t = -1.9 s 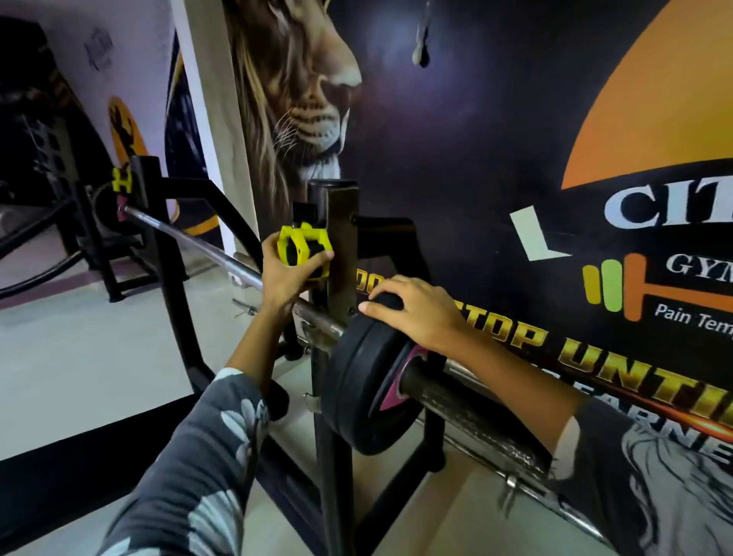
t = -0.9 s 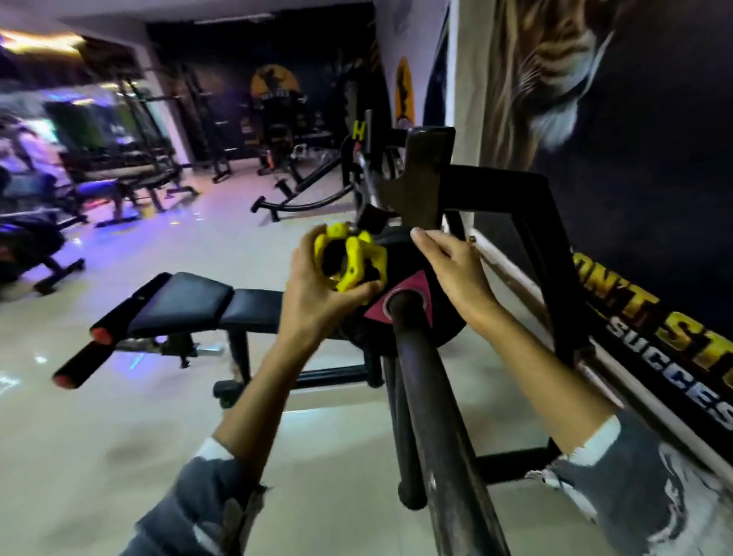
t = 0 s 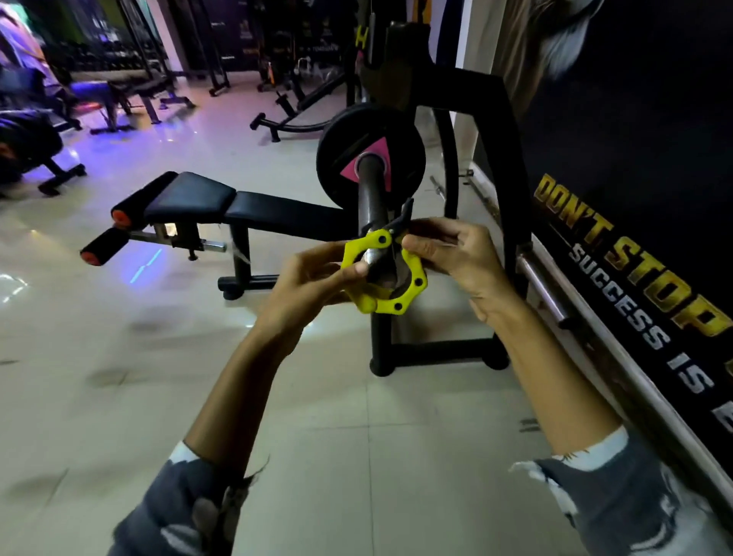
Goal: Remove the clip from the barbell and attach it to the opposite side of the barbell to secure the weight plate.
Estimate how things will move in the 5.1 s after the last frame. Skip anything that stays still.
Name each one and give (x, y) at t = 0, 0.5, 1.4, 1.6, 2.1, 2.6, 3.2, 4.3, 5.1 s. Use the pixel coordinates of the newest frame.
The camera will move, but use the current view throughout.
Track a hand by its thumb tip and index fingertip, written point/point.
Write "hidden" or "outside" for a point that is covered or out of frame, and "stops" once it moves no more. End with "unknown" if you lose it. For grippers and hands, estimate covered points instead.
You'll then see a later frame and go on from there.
yellow barbell clip: (384, 272) (376, 274) (374, 164) (382, 161) (373, 160) (369, 162) (362, 163) hidden hidden
left hand: (368, 268)/(374, 250) (361, 287)/(350, 257) (362, 158)/(359, 172) (398, 141)/(362, 163) (364, 138)/(361, 163) (356, 159)/(353, 173) (357, 206)/(345, 189) (66, 451)/(61, 446) outside
right hand: (404, 245)/(404, 227) (393, 280)/(402, 248) (392, 183)/(393, 180) (394, 181)/(388, 177) (377, 162)/(404, 108) (382, 172)/(400, 112) (395, 216)/(409, 189) (91, 439)/(104, 427) outside

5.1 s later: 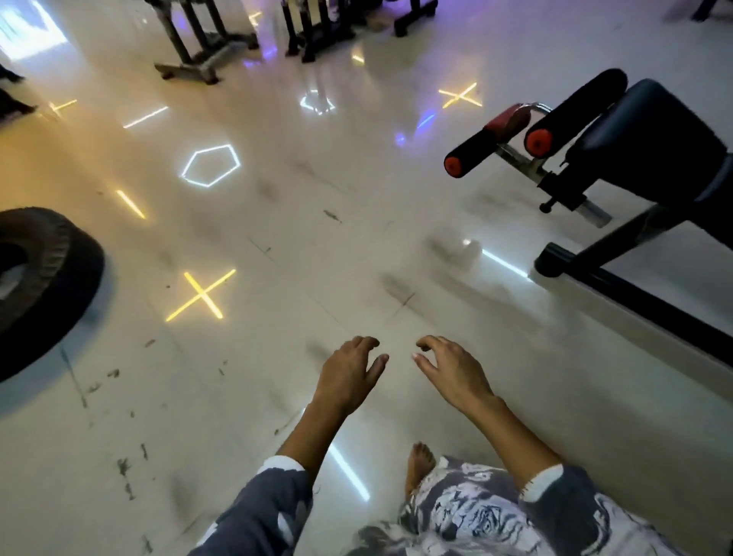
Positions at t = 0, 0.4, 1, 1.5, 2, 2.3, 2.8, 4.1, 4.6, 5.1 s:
left hand: (385, 354)/(376, 341) (364, 183)/(359, 184) (386, 60)/(385, 64) (433, 2)/(432, 6) outside outside outside outside outside outside
right hand: (415, 351)/(417, 341) (385, 187)/(388, 187) (400, 67)/(404, 71) (442, 5)/(446, 10) outside outside outside outside outside outside

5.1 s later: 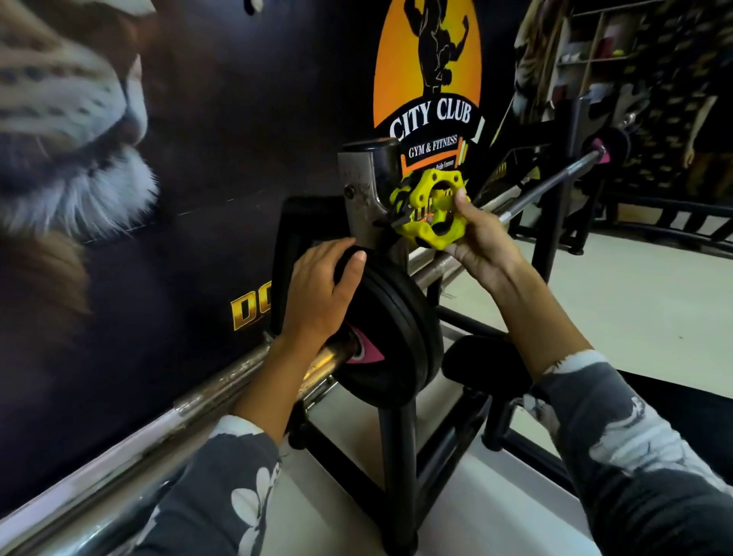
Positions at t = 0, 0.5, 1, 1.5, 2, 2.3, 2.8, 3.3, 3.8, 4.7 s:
yellow barbell clip: (432, 209) (508, 388) outside hidden outside outside (237, 359) (244, 349) (240, 351) (245, 348)
left hand: (359, 251)/(357, 239) (498, 415)/(482, 379) outside outside outside/(36, 524) (131, 471)/(177, 421) (302, 340)/(319, 318) (314, 330)/(327, 244) stops
right hand: (449, 193)/(430, 203) (568, 363)/(537, 353) outside outside outside (116, 538)/(168, 494) (330, 373)/(356, 363) (341, 373)/(352, 360) (301, 288)/(371, 332) (360, 355)/(348, 365)

